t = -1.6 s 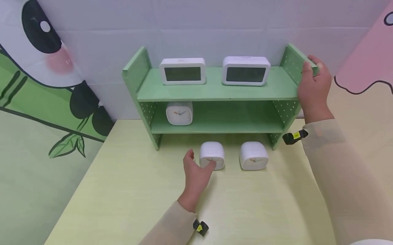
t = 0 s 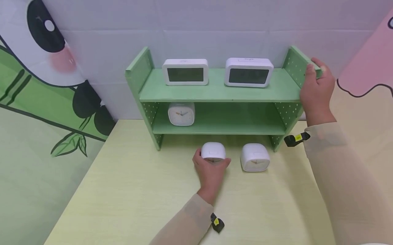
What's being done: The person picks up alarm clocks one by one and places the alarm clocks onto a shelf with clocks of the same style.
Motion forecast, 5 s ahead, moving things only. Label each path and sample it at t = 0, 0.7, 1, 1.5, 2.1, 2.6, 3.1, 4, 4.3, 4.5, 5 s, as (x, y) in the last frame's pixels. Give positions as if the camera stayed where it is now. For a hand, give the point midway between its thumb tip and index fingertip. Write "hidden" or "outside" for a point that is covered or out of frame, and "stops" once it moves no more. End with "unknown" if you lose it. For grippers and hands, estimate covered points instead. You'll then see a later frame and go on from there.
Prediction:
white square analog alarm clock: (213, 155) (213, 155) (214, 154) (218, 150) (221, 141) (229, 134) (228, 127) (227, 119) (226, 115) stops
left hand: (209, 153) (209, 152) (210, 152) (213, 148) (217, 140) (224, 133) (224, 125) (221, 116) (221, 114) (222, 113) (222, 110)

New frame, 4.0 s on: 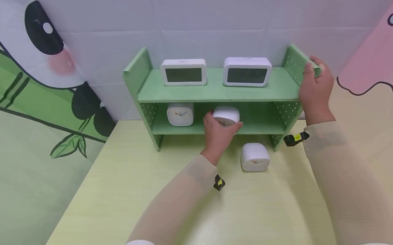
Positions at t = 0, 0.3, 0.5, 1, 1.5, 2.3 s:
left hand: (220, 116) (220, 113) (221, 113) (221, 110) (221, 108) (224, 116)

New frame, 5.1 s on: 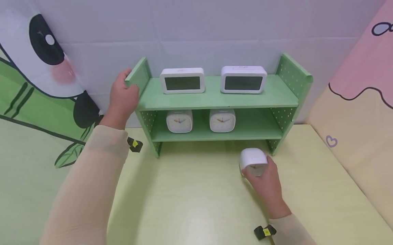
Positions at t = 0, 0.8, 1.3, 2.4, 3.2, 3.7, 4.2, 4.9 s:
white square analog alarm clock: (254, 163) (254, 163) (256, 163) (263, 146) (261, 124) (259, 121) stops
right hand: (248, 162) (249, 162) (251, 162) (258, 146) (258, 123) (255, 116) stops

